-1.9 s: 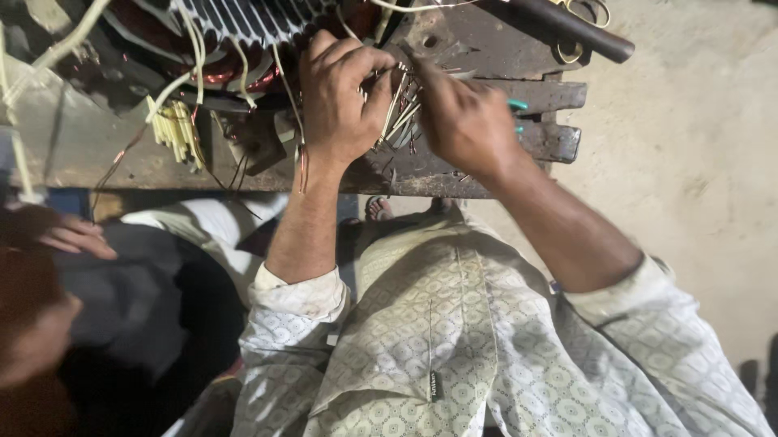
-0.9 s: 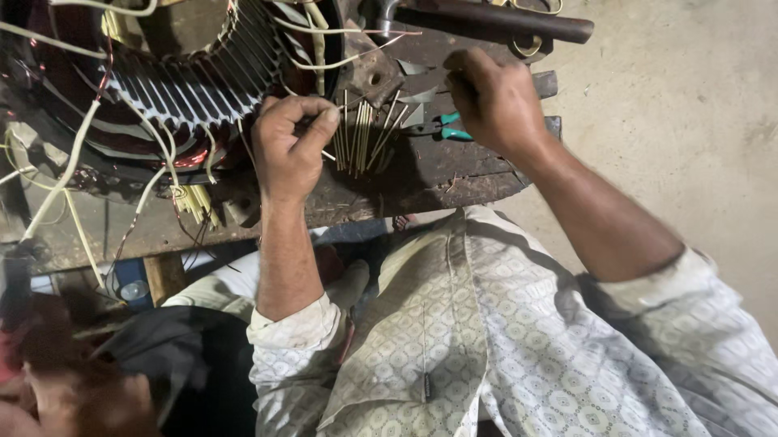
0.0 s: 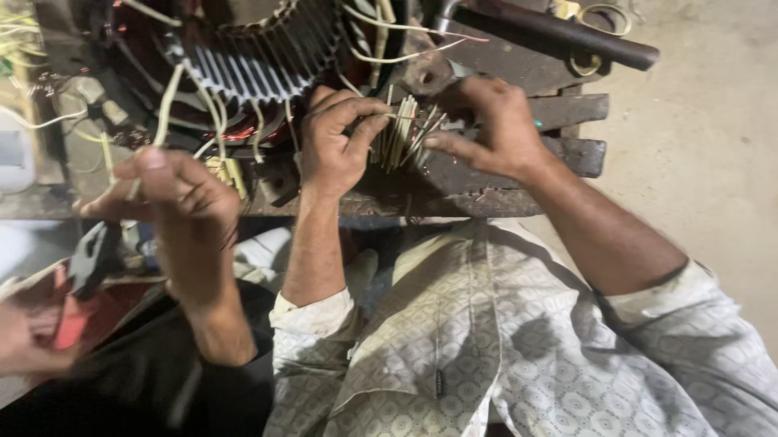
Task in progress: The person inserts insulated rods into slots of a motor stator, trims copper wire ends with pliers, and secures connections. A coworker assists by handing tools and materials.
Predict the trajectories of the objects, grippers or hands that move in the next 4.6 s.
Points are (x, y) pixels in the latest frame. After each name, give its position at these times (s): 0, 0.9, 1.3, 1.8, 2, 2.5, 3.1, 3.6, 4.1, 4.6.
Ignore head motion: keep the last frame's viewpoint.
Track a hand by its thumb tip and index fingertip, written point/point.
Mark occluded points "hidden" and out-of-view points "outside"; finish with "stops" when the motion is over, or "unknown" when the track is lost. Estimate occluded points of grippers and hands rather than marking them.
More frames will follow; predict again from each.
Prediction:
copper lead wire with cream sleeve: (389, 114) (397, 116) (394, 113) (388, 110) (393, 115) (390, 118) (344, 96) (323, 116) (342, 121) (349, 119)
small grey sandpaper piece: (409, 117) (437, 123) hidden hidden hidden hidden (524, 136) (504, 138) (522, 143) (524, 149)
left hand: (387, 115)/(383, 110) (389, 114)/(388, 109) (386, 115)/(387, 107) (378, 113)/(386, 107) (388, 113)/(389, 111) (392, 116)/(391, 113) (355, 103)/(351, 92) (334, 111)/(345, 99) (343, 131)/(344, 114) (352, 127)/(352, 108)
right hand: (435, 131)/(452, 106) (441, 121)/(445, 140) (412, 137)/(427, 123) (413, 129)/(408, 109) (407, 130)/(404, 123) (406, 127)/(401, 127) (526, 142)/(520, 137) (515, 151)/(503, 143) (536, 158)/(521, 147) (539, 165)/(524, 153)

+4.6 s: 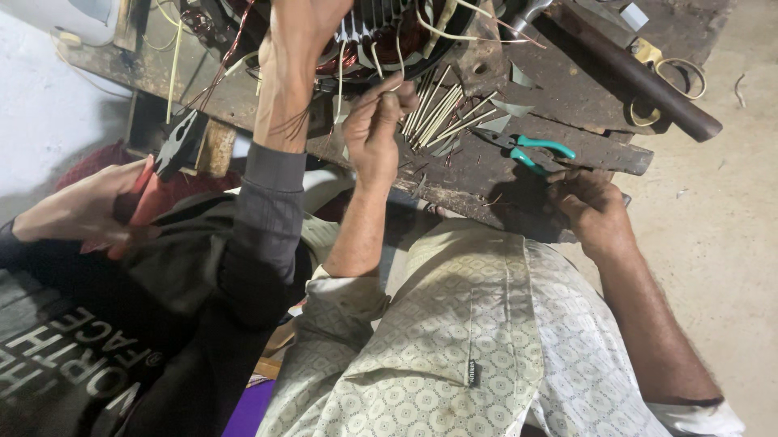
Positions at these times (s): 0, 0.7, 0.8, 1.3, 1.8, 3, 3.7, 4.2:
copper lead wire with cream sleeve: (395, 86) (391, 99) (392, 99) (405, 99) (414, 102) (428, 109) (416, 98) (417, 98)
small grey sandpaper piece: (554, 180) (515, 183) (497, 169) (420, 122) hidden hidden (464, 86) hidden
left hand: (394, 95)/(402, 78) (385, 104)/(387, 84) (385, 110)/(388, 90) (402, 115)/(414, 97) (408, 105)/(422, 99) (419, 102)/(427, 100) (416, 99)/(423, 86) (406, 98)/(418, 87)
right hand: (562, 201)/(553, 184) (516, 191)/(513, 183) (498, 176)/(494, 173) (424, 127)/(420, 127) (450, 150)/(447, 148) (453, 131)/(451, 122) (452, 111)/(455, 104) (459, 137)/(469, 148)

